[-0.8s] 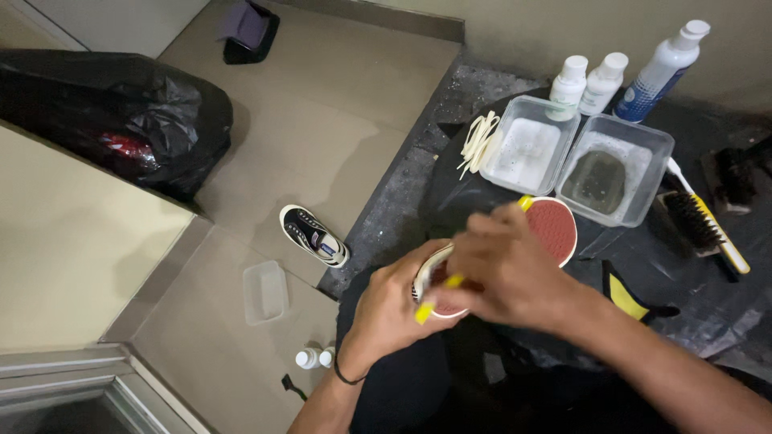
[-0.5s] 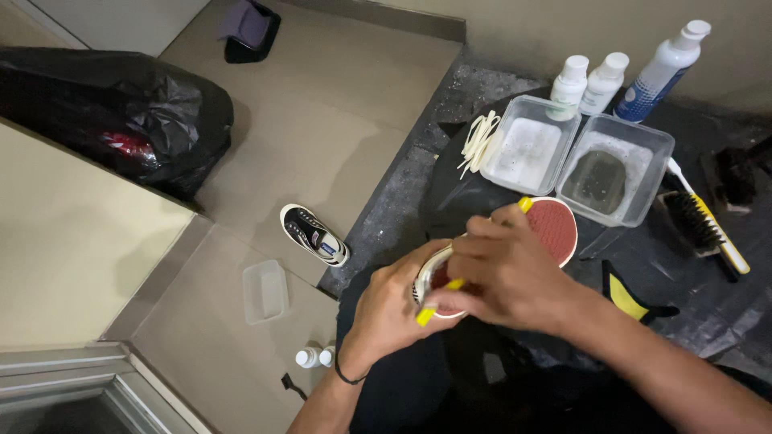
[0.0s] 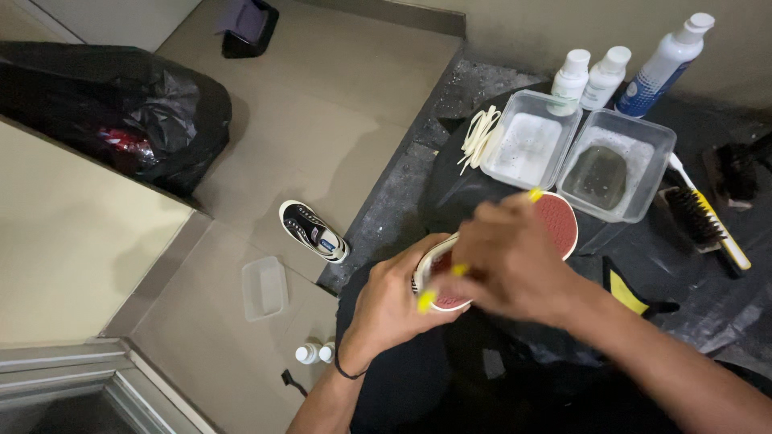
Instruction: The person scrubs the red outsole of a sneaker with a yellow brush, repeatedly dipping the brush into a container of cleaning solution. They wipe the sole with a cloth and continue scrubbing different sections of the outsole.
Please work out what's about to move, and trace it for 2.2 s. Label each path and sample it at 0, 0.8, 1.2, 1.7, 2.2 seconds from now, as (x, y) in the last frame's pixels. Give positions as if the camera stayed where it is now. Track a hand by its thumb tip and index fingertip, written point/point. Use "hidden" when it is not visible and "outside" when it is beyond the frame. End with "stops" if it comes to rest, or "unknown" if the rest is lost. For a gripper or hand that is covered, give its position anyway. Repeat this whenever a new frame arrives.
small yellow toothbrush: (479, 250) (485, 234) (476, 258) (488, 234) (493, 226)
right hand: (429, 303)/(465, 277) (434, 271)/(470, 259) (428, 296)/(462, 281) (435, 269)/(469, 257) (443, 256)/(475, 247)

